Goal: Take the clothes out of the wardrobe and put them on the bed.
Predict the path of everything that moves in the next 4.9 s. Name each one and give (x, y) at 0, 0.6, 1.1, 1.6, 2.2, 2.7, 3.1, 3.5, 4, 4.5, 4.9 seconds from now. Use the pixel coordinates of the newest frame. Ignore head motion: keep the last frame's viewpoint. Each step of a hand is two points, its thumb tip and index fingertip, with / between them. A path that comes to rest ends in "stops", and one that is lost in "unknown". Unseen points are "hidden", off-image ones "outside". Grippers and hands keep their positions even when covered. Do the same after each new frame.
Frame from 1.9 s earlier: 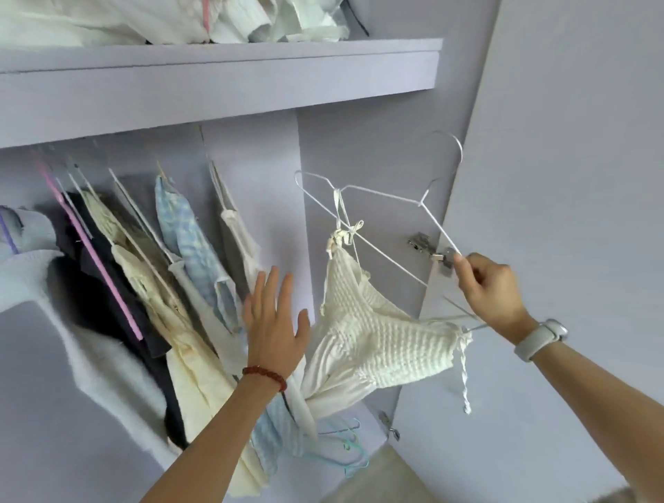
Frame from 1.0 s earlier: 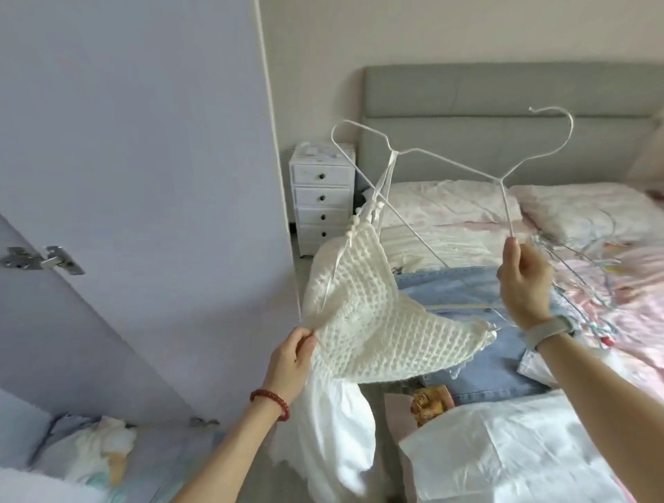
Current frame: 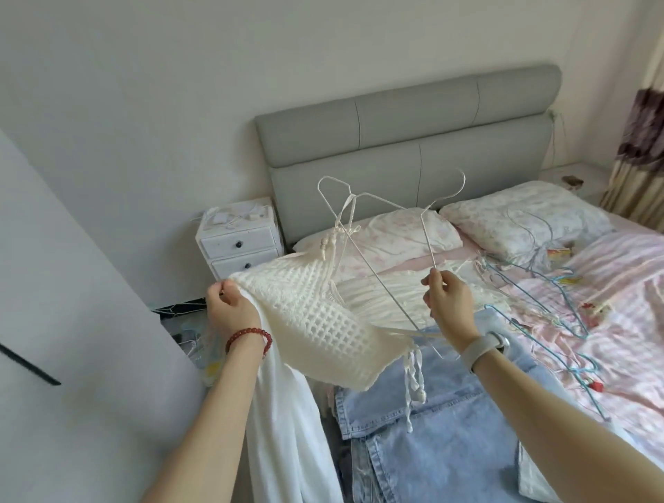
white smocked strap dress on a hanger: (290, 337) (404, 229) (446, 294) (376, 305) stops
left hand: (220, 284)/(224, 282) (393, 157)/(396, 160) (446, 261)/(444, 257) (447, 289)/(445, 280) (379, 300)/(372, 284) outside unknown
right hand: (434, 271)/(421, 285) (534, 189)/(520, 192) (547, 272)/(544, 271) (544, 289)/(554, 281) (423, 291)/(418, 292) outside outside unknown

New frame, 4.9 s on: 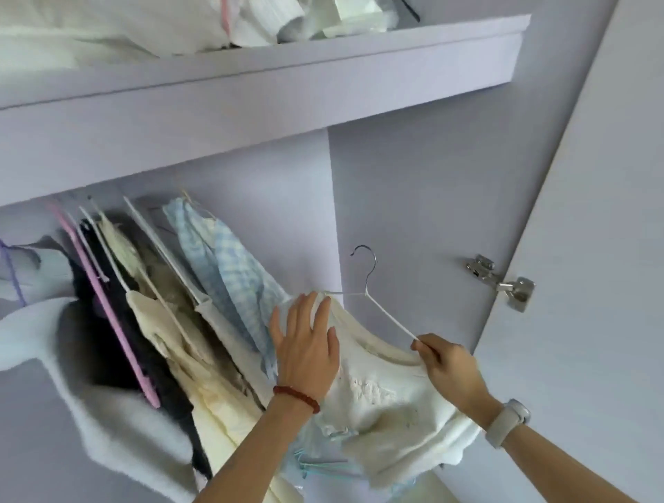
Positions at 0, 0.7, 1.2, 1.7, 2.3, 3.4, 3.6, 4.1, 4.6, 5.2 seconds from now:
white long-sleeve sequined shirt on a hanger: (379, 399) outside outside hidden outside hidden hidden hidden hidden hidden
blue gingham dress on a hanger: (244, 285) (244, 285) (244, 285) (244, 285) (244, 285) (244, 285) (244, 285) (244, 285) (260, 302) (368, 456)
left hand: (329, 328)/(327, 301) outside outside unknown
right hand: (417, 340)/(412, 349) outside unknown

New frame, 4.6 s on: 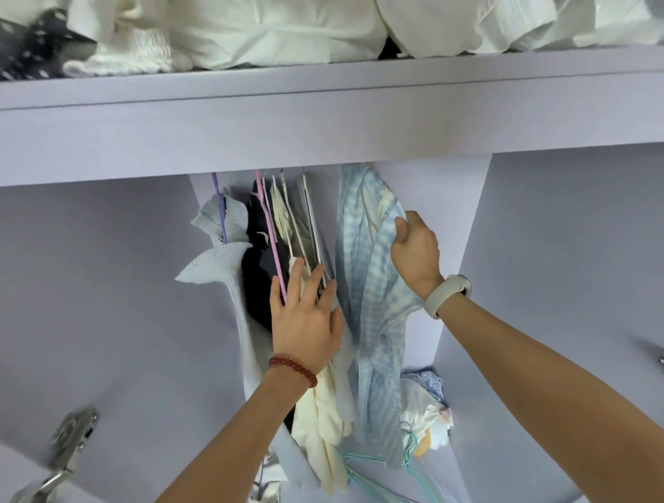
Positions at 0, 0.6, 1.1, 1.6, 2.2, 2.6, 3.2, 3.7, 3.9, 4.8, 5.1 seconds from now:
blue gingham dress on a hanger: (373, 301) outside outside hidden hidden hidden hidden hidden hidden hidden hidden
left hand: (332, 305)/(326, 289) (385, 407)/(392, 366) outside unknown
right hand: (402, 214)/(398, 224) (485, 419)/(494, 439) outside unknown

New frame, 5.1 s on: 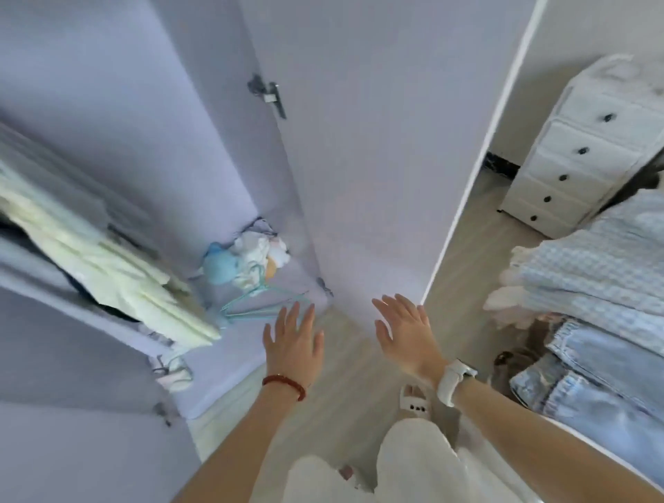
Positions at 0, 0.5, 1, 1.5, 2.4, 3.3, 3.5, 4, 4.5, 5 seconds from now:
grey dog-print T-shirt on a hanger: (73, 197) (73, 197) (73, 197) (52, 162) (304, 342) (412, 444) (385, 454) (373, 466) (383, 456) (397, 456)
left hand: (318, 335)/(311, 317) (27, 248)/(21, 237) outside outside (265, 261)/(283, 270) (438, 387)/(441, 389) (409, 365)/(415, 373) (439, 418)/(447, 425) (430, 436)/(437, 445) (422, 408)/(475, 402)
right hand: (376, 318)/(372, 297) (126, 218)/(128, 214) outside outside (360, 342)/(372, 336) outside outside outside outside outside

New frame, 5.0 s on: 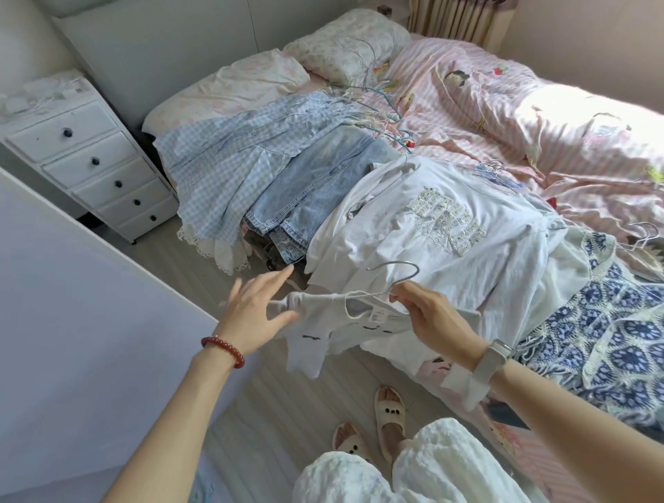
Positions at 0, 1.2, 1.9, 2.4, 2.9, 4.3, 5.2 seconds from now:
grey dog-print T-shirt on a hanger: (332, 332) (556, 434) outside (644, 342) (644, 342) hidden hidden
left hand: (297, 306)/(293, 267) (492, 321)/(497, 333) outside (622, 266)/(619, 251) (514, 243)/(504, 221) unknown
right hand: (402, 292)/(389, 295) (600, 328)/(586, 326) outside outside (578, 245)/(566, 227) unknown

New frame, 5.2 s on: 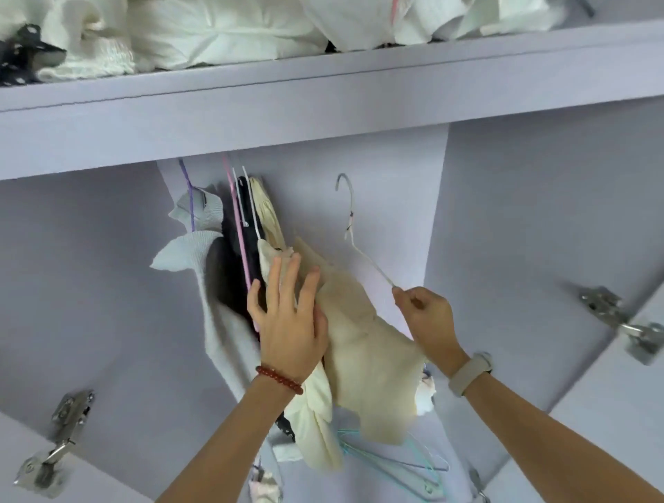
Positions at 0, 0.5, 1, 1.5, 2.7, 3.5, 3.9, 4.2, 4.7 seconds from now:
beige skirt on a hanger: (363, 353) outside outside outside hidden hidden hidden hidden hidden
left hand: (311, 306)/(313, 267) (487, 448)/(481, 454) outside unknown
right hand: (394, 287)/(401, 314) outside outside unknown

